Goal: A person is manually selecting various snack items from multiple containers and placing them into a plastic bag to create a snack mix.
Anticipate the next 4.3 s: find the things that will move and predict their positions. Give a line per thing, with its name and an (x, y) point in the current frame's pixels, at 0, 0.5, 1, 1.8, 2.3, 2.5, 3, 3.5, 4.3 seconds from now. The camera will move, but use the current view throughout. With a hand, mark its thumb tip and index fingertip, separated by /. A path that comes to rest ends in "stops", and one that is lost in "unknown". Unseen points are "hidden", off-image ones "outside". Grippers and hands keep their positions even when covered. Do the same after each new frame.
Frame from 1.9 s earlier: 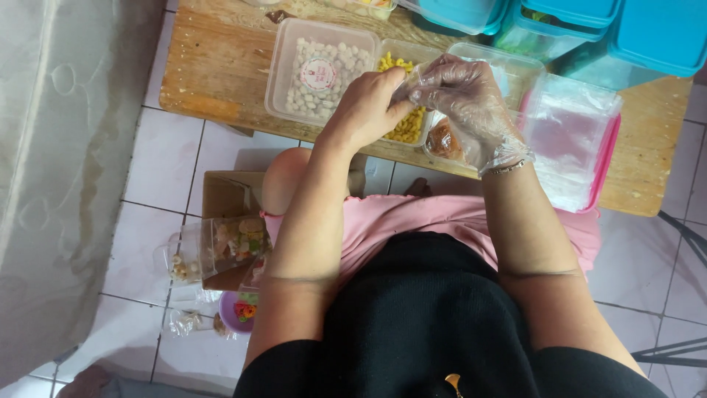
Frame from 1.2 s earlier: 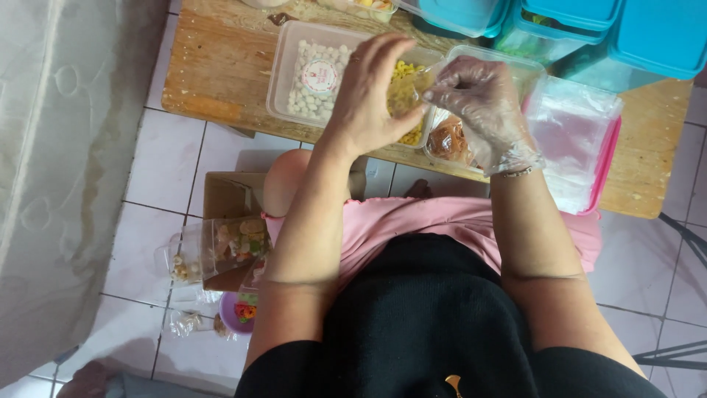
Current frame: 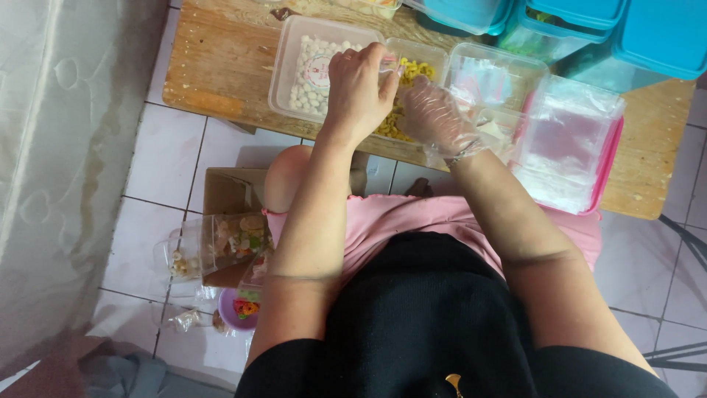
small clear zip bag: (389, 69) (390, 77) (395, 78) (390, 60) (403, 82) (405, 77) (406, 77) (384, 53) (397, 76)
left hand: (391, 74)/(389, 60) (391, 84)/(389, 64) (398, 92)/(390, 75) (398, 68)/(392, 54) (402, 85)/(402, 67) (409, 91)/(404, 73) (413, 89)/(404, 76) (398, 61)/(393, 43) (398, 88)/(394, 71)
right hand: (409, 110)/(408, 93) (411, 90)/(409, 82) (411, 67)/(402, 52) (404, 109)/(411, 94) (429, 66)/(426, 53) (424, 72)/(414, 51) (420, 58)/(409, 42) (404, 98)/(401, 90) (417, 74)/(395, 65)

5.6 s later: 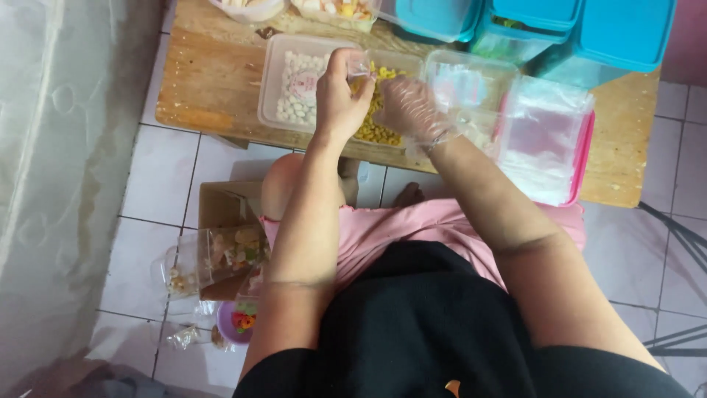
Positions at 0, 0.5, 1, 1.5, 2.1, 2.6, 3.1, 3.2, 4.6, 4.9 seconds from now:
small clear zip bag: (359, 72) (366, 69) (373, 77) (376, 89) (384, 88) (387, 92) (383, 84) (385, 89) (388, 88) (380, 67)
left hand: (370, 74)/(361, 52) (372, 83)/(367, 65) (379, 87)/(373, 75) (383, 93)/(378, 80) (393, 94)/(388, 75) (389, 89)/(385, 70) (385, 76)/(385, 65) (387, 83)/(390, 65) (397, 96)/(396, 72) (392, 73)/(381, 58)
right hand: (387, 103)/(391, 88) (378, 85)/(387, 75) (382, 89)/(381, 81) (388, 84)/(383, 73) (387, 73)/(380, 64) (383, 75)/(374, 65) (385, 72)/(377, 63) (387, 77)/(382, 69) (396, 85)/(390, 81) (408, 50)/(405, 51)

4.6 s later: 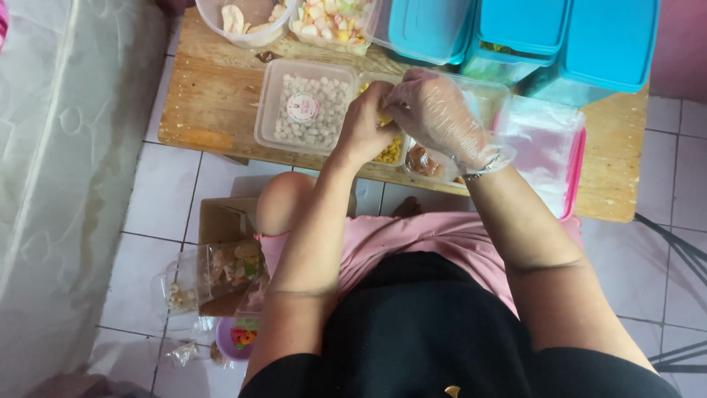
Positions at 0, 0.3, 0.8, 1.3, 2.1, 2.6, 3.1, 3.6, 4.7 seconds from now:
small clear zip bag: (386, 116) (377, 97) (374, 98) (379, 104) (370, 102) (364, 97) (380, 102) (382, 111) (380, 109)
left hand: (395, 123)/(393, 101) (390, 102)/(378, 89) (382, 102)/(378, 89) (382, 108)/(377, 98) (386, 94)/(380, 83) (377, 98)/(370, 83) (384, 108)/(377, 94) (388, 120)/(387, 102) (388, 115)/(389, 106)
right hand: (393, 114)/(387, 110) (404, 82)/(401, 83) (384, 117)/(382, 107) (400, 87)/(395, 77) (393, 96)/(388, 88) (382, 122)/(380, 116) (389, 91)/(384, 76) (389, 103)/(383, 111) (394, 105)/(385, 91)

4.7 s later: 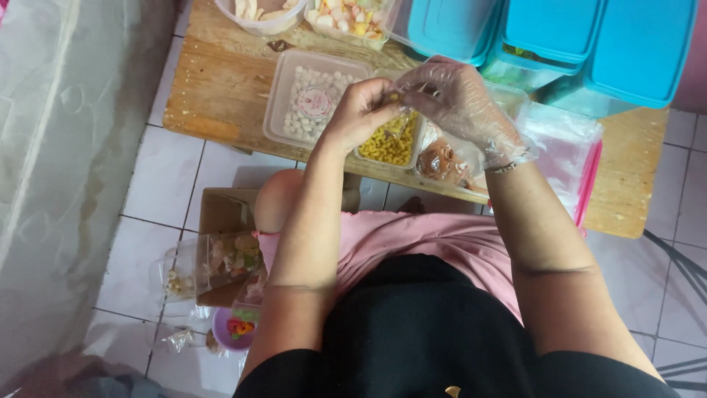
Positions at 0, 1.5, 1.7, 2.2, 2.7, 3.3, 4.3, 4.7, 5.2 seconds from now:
small clear zip bag: (395, 105) (396, 117) (395, 107) (392, 125) (400, 109) (412, 106) (428, 100) (420, 98) (407, 92)
left hand: (403, 112)/(404, 103) (397, 103)/(402, 96) (394, 99)/(399, 93) (403, 100)/(403, 91) (402, 106)/(402, 102) (415, 94)/(416, 92) (428, 73)/(428, 86) (423, 79)/(410, 88) (413, 68)/(400, 83)
right hand: (410, 102)/(403, 88) (403, 102)/(408, 94) (406, 106)/(407, 94) (406, 113)/(412, 108) (416, 108)/(414, 96) (434, 94)/(435, 92) (450, 81)/(453, 83) (435, 87)/(434, 87) (431, 84)/(430, 76)

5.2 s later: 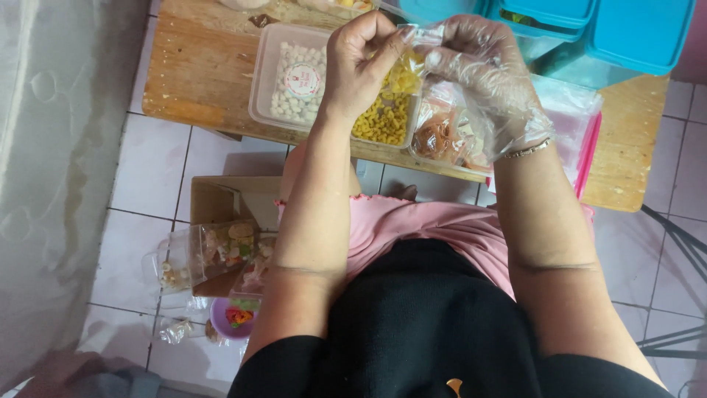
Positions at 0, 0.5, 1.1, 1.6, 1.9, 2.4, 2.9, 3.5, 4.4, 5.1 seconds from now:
small clear zip bag: (409, 62) (412, 47) (403, 70) (408, 72) (408, 72) (408, 72) (408, 72) (408, 72) hidden hidden
left hand: (412, 37)/(397, 55) (417, 73)/(404, 71) (322, 15)/outside (295, 22)/(285, 10) (324, 24)/(312, 8) (373, 29)/(369, 15) (379, 37)/(374, 26) (381, 39)/(377, 24) (461, 89)/(459, 75) (455, 82)/(453, 73)
right hand: (431, 54)/(430, 46) (430, 43)/(430, 40) (421, 65)/(415, 63) (430, 65)/(435, 42) (495, 81)/(493, 75) (470, 118)/(480, 94) (476, 92)/(476, 80) (490, 83)/(489, 79) (499, 78)/(502, 74) (503, 85)/(509, 84)

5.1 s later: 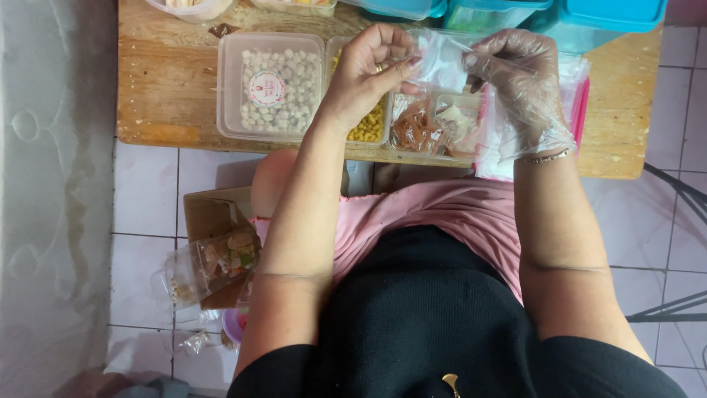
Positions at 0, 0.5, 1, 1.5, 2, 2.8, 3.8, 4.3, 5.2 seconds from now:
small clear zip bag: (441, 60) (449, 72) (470, 70) (498, 74) (446, 63) (303, 49) (279, 37) (292, 49) (291, 65)
left hand: (413, 64)/(411, 55) (419, 81)/(428, 49) (417, 79)/(429, 54) (424, 69)/(428, 49) (417, 69)/(423, 58) (315, 59)/(310, 65) (274, 61)/(271, 52) (291, 60)/(290, 59) (282, 73)/(279, 72)
right hand: (470, 59)/(476, 57) (473, 59)/(483, 54) (508, 57)/(517, 52) (515, 67)/(519, 49) (478, 50)/(483, 34) (314, 71)/(307, 70) (291, 68)/(293, 68) (295, 66)/(301, 65) (314, 68)/(310, 68)

